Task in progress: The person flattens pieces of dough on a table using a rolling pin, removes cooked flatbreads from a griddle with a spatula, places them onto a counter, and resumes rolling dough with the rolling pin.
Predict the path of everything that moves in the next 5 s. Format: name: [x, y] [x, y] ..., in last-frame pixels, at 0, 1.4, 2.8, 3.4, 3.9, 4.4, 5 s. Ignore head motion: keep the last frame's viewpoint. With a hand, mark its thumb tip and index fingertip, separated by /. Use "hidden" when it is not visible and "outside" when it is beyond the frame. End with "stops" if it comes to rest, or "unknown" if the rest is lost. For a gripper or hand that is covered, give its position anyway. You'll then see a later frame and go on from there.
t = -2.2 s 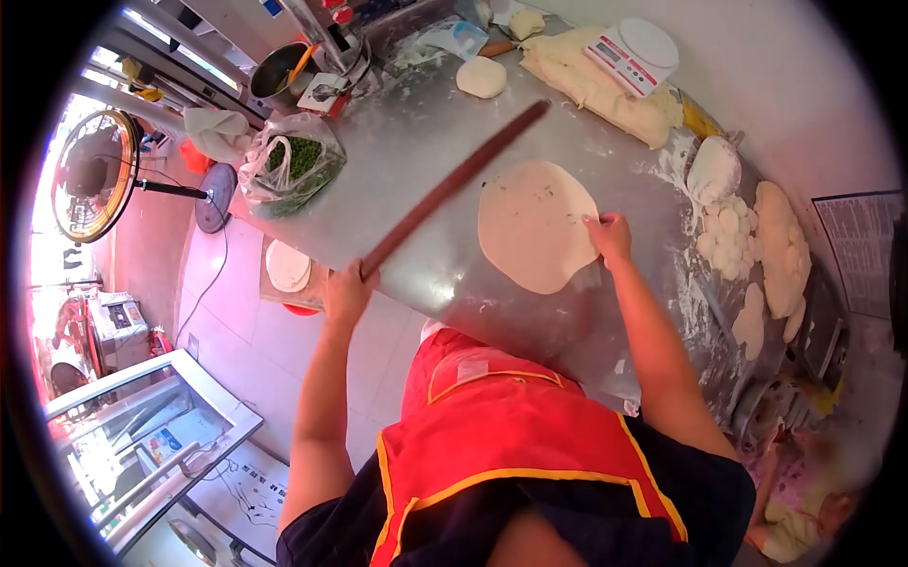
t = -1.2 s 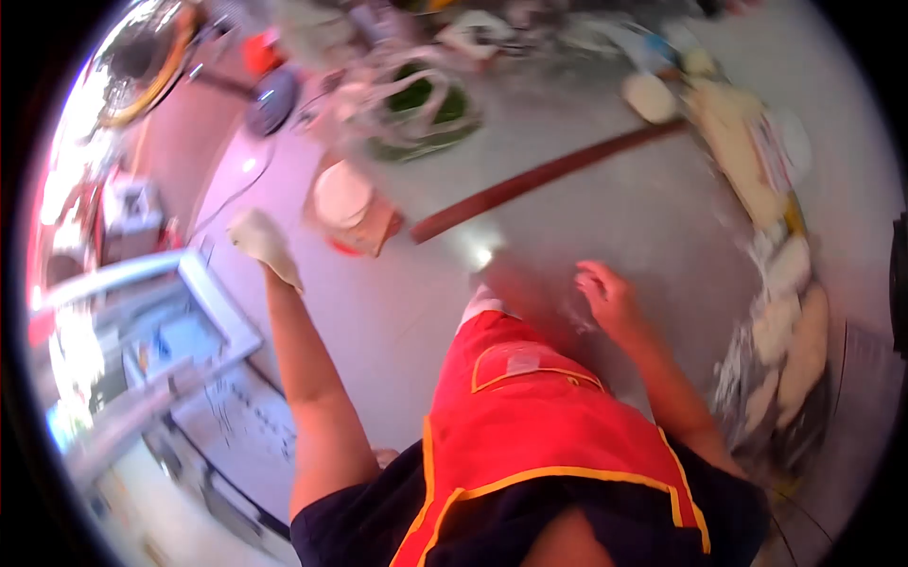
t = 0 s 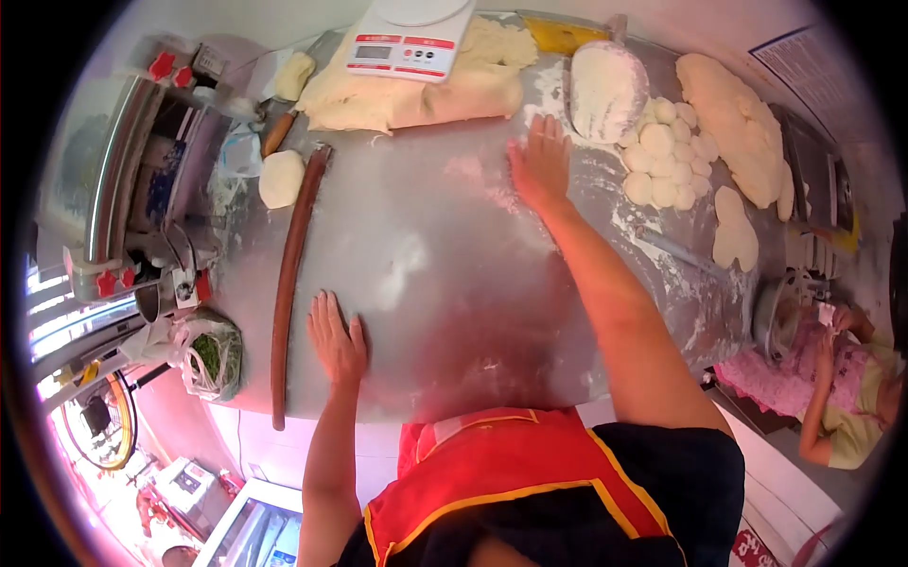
long wooden rolling pin: [288, 276] [288, 276] [425, 330] [400, 247] [414, 286] [426, 321] [419, 338]
round piece of dough: [281, 179] hidden [423, 337] [414, 289] [417, 303] [425, 303] [420, 334]
right hand: [496, 154]/[521, 121] [434, 221]/[445, 188] [529, 323]/[513, 295] [485, 188]/[490, 152] [502, 260]/[503, 227] [423, 284]/[431, 251] [478, 324]/[486, 301]

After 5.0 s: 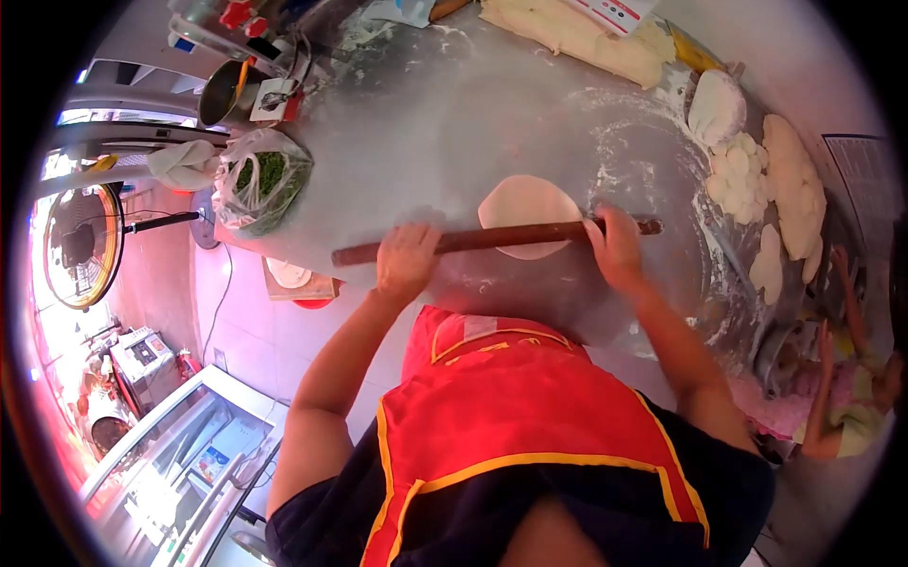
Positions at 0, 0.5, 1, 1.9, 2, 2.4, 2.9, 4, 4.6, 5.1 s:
long wooden rolling pin: [498, 237] [519, 161] [545, 249] [513, 137] [514, 170] [515, 211] [524, 206] [491, 240] [488, 231] [485, 133]
round piece of dough: [529, 217] [537, 184] [541, 211] [539, 170] [541, 177] [541, 193] [547, 189] [526, 180] [518, 190] [515, 173]
left hand: [438, 255]/[438, 231] [474, 111]/[462, 77] [460, 253]/[456, 219] [449, 101]/[432, 69] [450, 162]/[431, 126] [452, 185]/[435, 152] [458, 188]/[442, 152] [444, 258]/[441, 248] [445, 248]/[444, 232] [451, 94]/[425, 60]
right hand: [583, 227]/[596, 212] [619, 140]/[632, 117] [618, 239]/[628, 206] [604, 103]/[618, 79] [606, 161]/[620, 134] [612, 188]/[626, 164] [615, 217]/[632, 193] [514, 156]/[520, 143] [558, 176]/[569, 170] [590, 88]/[600, 66]

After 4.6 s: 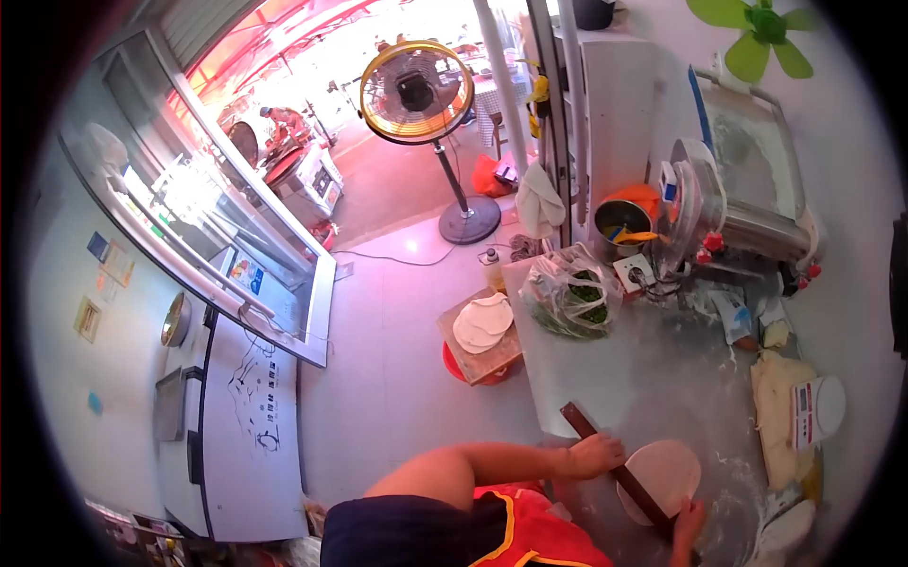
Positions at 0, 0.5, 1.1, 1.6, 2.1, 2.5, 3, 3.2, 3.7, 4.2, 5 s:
long wooden rolling pin: [633, 486] [685, 435] [655, 485] [615, 507] [622, 460] [632, 438] [626, 506] [611, 524] [682, 527] [654, 509] [628, 458]
round piece of dough: [660, 482] [674, 473] [675, 482] [664, 488] [671, 464] [673, 460] [669, 476] [669, 480] [675, 478] [674, 479] [676, 470]
left hand: [605, 468]/[615, 461] [702, 401]/[714, 369] [650, 432]/[662, 409] [551, 482]/[559, 465] [527, 450]/[525, 437] [532, 440]/[523, 427] [531, 499]/[522, 488] [548, 487]/[550, 480] [722, 522]/[744, 499] [691, 493]/[713, 474] [564, 425]/[580, 410]
right hand: [686, 496]/[692, 499] [750, 464]/[766, 456] [701, 507]/[721, 500] [651, 533]/[674, 517] [667, 453]/[684, 435] [675, 418]/[692, 398] [671, 503]/[692, 487] [656, 557]/[672, 546] outside outside [657, 485]/[681, 472]

